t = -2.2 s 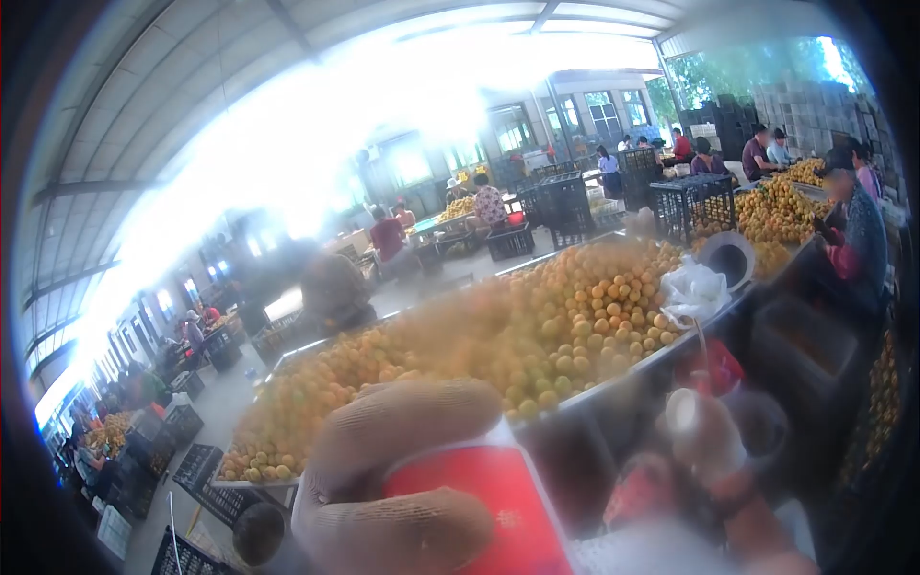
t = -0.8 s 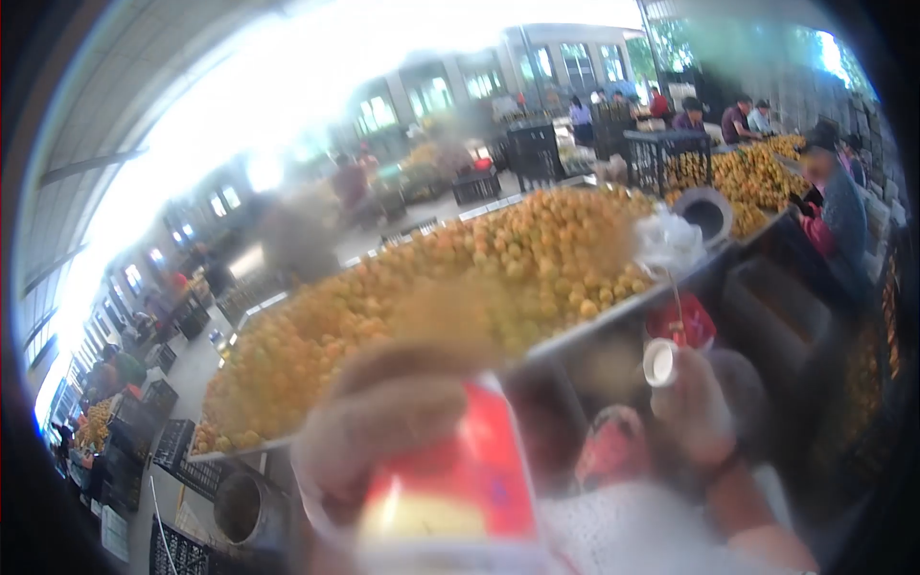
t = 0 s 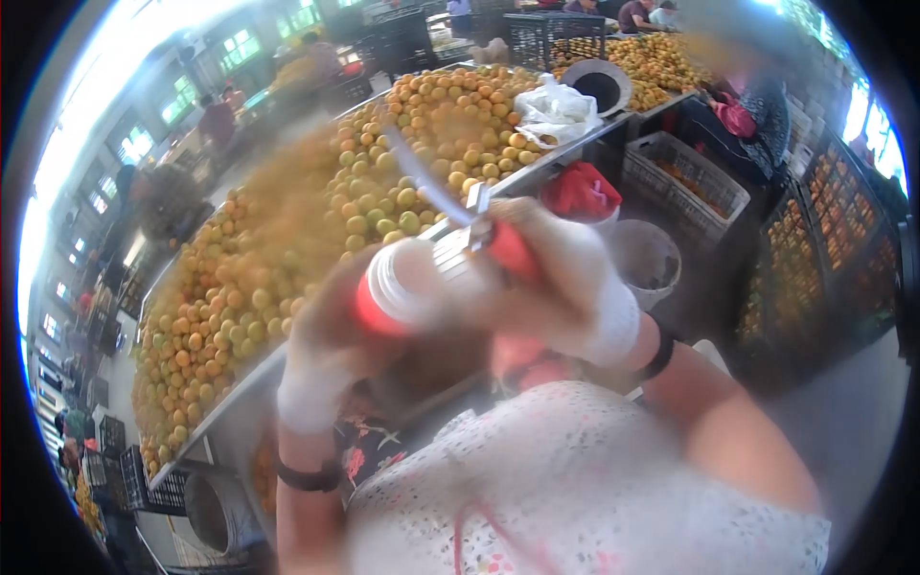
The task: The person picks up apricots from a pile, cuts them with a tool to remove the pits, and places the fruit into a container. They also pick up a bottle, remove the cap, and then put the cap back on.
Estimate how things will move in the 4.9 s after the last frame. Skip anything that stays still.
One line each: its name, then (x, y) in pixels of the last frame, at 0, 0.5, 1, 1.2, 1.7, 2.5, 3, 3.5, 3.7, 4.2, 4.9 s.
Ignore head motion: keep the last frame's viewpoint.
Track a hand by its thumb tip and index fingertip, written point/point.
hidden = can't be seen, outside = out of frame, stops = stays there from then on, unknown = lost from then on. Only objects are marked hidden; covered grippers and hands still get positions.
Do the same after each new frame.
white bottle with red label: (391, 292) (361, 310) (321, 297) (327, 302) (361, 500) (341, 489) (432, 328) (479, 336) (478, 314) (470, 310) (430, 276)
white bottle cap: (459, 262) (502, 241) (528, 248) (531, 249) (535, 259) (542, 251) (547, 236) (500, 298) (505, 282) (495, 276) (443, 248)
red-handled pitting knife: (479, 227) (533, 210) (553, 196) (559, 199) (559, 205) (563, 195) (576, 183) (500, 255) (491, 241) (486, 242) (431, 226)
left hand: (389, 340)/(379, 244) (356, 314)/(369, 253) (279, 279)/(288, 219) (330, 294)/(266, 196) outside/(69, 237) outside/(83, 181) (430, 458)/(417, 258) (488, 379)/(480, 309) (488, 344)/(467, 283) (476, 339)/(462, 282) (428, 291)/(418, 253)
right hand: (474, 301)/(478, 211) (499, 288)/(505, 200) (530, 271)/(526, 212) (535, 267)/(528, 221) (540, 271)/(526, 232) (549, 257)/(533, 229) (550, 267)/(535, 201) (499, 301)/(492, 279) (491, 259)/(494, 273) (488, 281)/(494, 268) (428, 244)/(446, 248)

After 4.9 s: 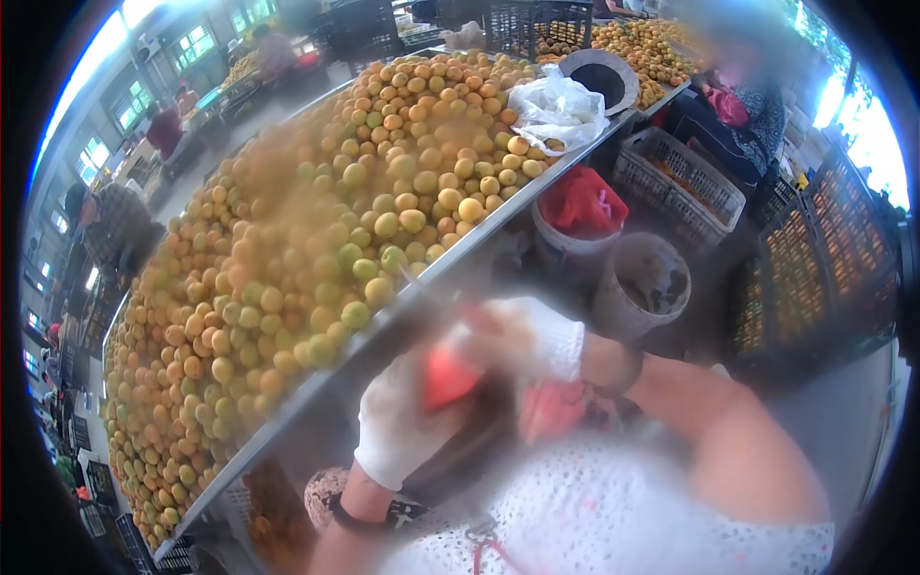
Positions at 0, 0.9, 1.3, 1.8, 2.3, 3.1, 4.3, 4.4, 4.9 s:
white bottle with red label: (448, 371) (439, 318) (459, 208) (410, 252) stops
white bottle cap: (467, 338) (467, 290) (490, 205) (427, 270) stops
red-handled pitting knife: (448, 308) (453, 256) (492, 187) (472, 241) (424, 268) (377, 445) (371, 480) (367, 509) (371, 487)
orange apricot: hidden hidden hidden hidden (262, 316) (333, 461) (343, 494) (330, 500) (300, 505)
left hand: (455, 404)/(434, 349) (456, 343)/(437, 292) (309, 287)/(291, 261) (254, 253)/(233, 243) (271, 329)/(256, 299) (360, 506)/(314, 409) (373, 516)/(324, 464) (353, 517)/(305, 454) (320, 535)/(285, 458)
right hand: (454, 348)/(467, 332) (471, 293)/(469, 281) (504, 210)/(504, 188) (479, 262)/(477, 250) (438, 286)/(427, 274) (413, 467)/(414, 456) (384, 500)/(406, 510) (393, 539)/(406, 536) (405, 521)/(411, 502)

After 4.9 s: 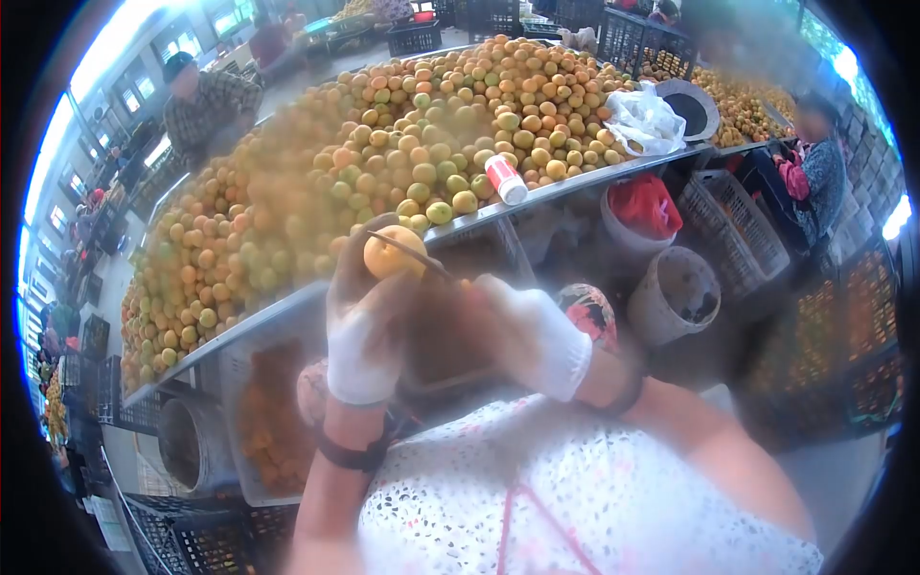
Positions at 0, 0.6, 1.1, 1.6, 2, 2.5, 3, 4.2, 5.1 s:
red-handled pitting knife: (448, 276) (438, 275) (453, 271) (442, 260) (467, 257) (476, 213) (427, 233) (526, 178) (564, 279)
orange apricot: (394, 254) (405, 234) (419, 234) (425, 233) (388, 239) (457, 286) hidden (409, 295) (428, 294)
left hand: (404, 274)/(396, 222) (366, 229)/(428, 225) (398, 226)/(427, 229) (412, 238)/(446, 247) (383, 241)/(411, 239) (476, 290)/(456, 233) (417, 271)/(451, 265) (393, 288)/(417, 257) (435, 312)/(437, 261)
right hand: (462, 317)/(473, 305) (453, 306)/(469, 289) (459, 298)/(474, 289) (449, 300)/(459, 279) (466, 282)/(472, 267) (462, 246)/(461, 236) (423, 264)/(437, 250) (486, 210)/(474, 225) (466, 272)/(463, 291)

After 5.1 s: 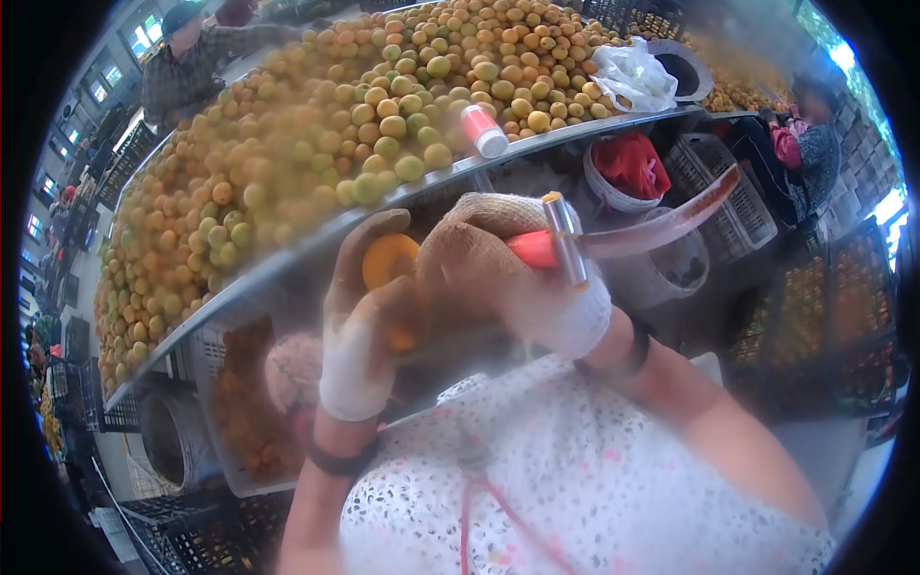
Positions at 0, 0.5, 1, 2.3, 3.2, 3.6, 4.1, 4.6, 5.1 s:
red-handled pitting knife: (566, 244) (577, 199) (544, 202) (469, 288) (468, 239) (451, 210) (469, 176) (415, 210) (417, 235)
orange apricot: hidden hidden hidden hidden hidden hidden (317, 111) (377, 222) (386, 238)
left hand: (401, 288)/(402, 223) (398, 281)/(396, 222) (388, 296)/(391, 224) (424, 266)/(434, 243) (186, 312)/(172, 301) (271, 132)/(262, 117) (314, 116)/(318, 97) (385, 254)/(387, 190) (394, 283)/(397, 205)
right hand: (437, 237)/(434, 261) (467, 189)/(468, 242) (472, 188)/(481, 219) (445, 275)/(430, 243) (434, 260)/(454, 254) (448, 239)/(456, 224) (461, 196)/(461, 188) (418, 232)/(433, 223) (420, 257)/(436, 253)

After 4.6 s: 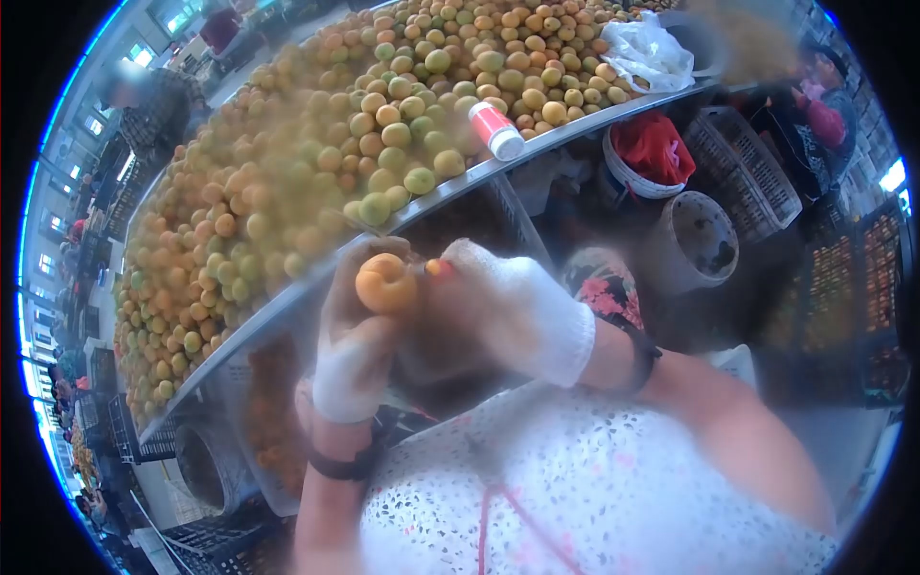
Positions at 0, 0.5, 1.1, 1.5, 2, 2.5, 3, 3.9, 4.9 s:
red-handled pitting knife: (428, 267) (434, 303) (439, 270) (435, 294) (455, 309) (459, 300) (447, 291) (460, 271) (469, 268)
orange apricot: (387, 283) (399, 310) (391, 280) (382, 287) (399, 302) (398, 290) (397, 274) (436, 241) (499, 382)
left hand: (401, 323)/(393, 240) (415, 362)/(407, 265) (396, 315)/(400, 240) (402, 331)/(378, 235) (423, 351)/(383, 241) (414, 351)/(389, 226) (389, 316)/(405, 209) (395, 255)/(457, 235) (465, 317)/(505, 296)
right hand: (436, 297)/(452, 279) (441, 334)/(459, 316) (459, 275)/(463, 333) (454, 332)/(454, 324) (476, 358)/(488, 335) (487, 344)/(483, 325) (457, 340)/(459, 310) (463, 309)/(475, 279) (483, 333)/(501, 297)

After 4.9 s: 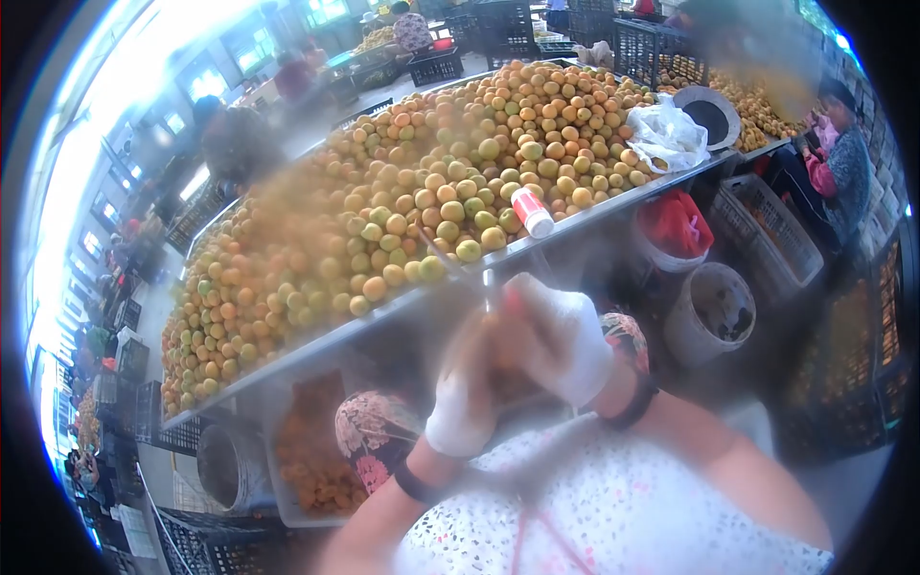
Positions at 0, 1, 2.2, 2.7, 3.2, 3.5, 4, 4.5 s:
red-handled pitting knife: (489, 287) (500, 277) (469, 328) (506, 296) (489, 310) (483, 297) (484, 286) (483, 270)
orange apricot: (503, 367) (488, 323) hidden (460, 375) (280, 423) hidden hidden hidden
left hand: (485, 322)/(514, 317) (468, 321)/(494, 323) (466, 347)/(481, 321) (447, 377)/(459, 343) (257, 407)/(259, 404) (237, 323)/(235, 318) (320, 245)/(321, 226) (318, 242)/(316, 223)
right hand: (493, 324)/(508, 310) (501, 304)/(494, 300) (486, 357)/(470, 335) (494, 328)/(486, 306) (492, 333)/(485, 319) (483, 321)/(484, 314) (487, 306)/(488, 298) (484, 286)/(483, 282)

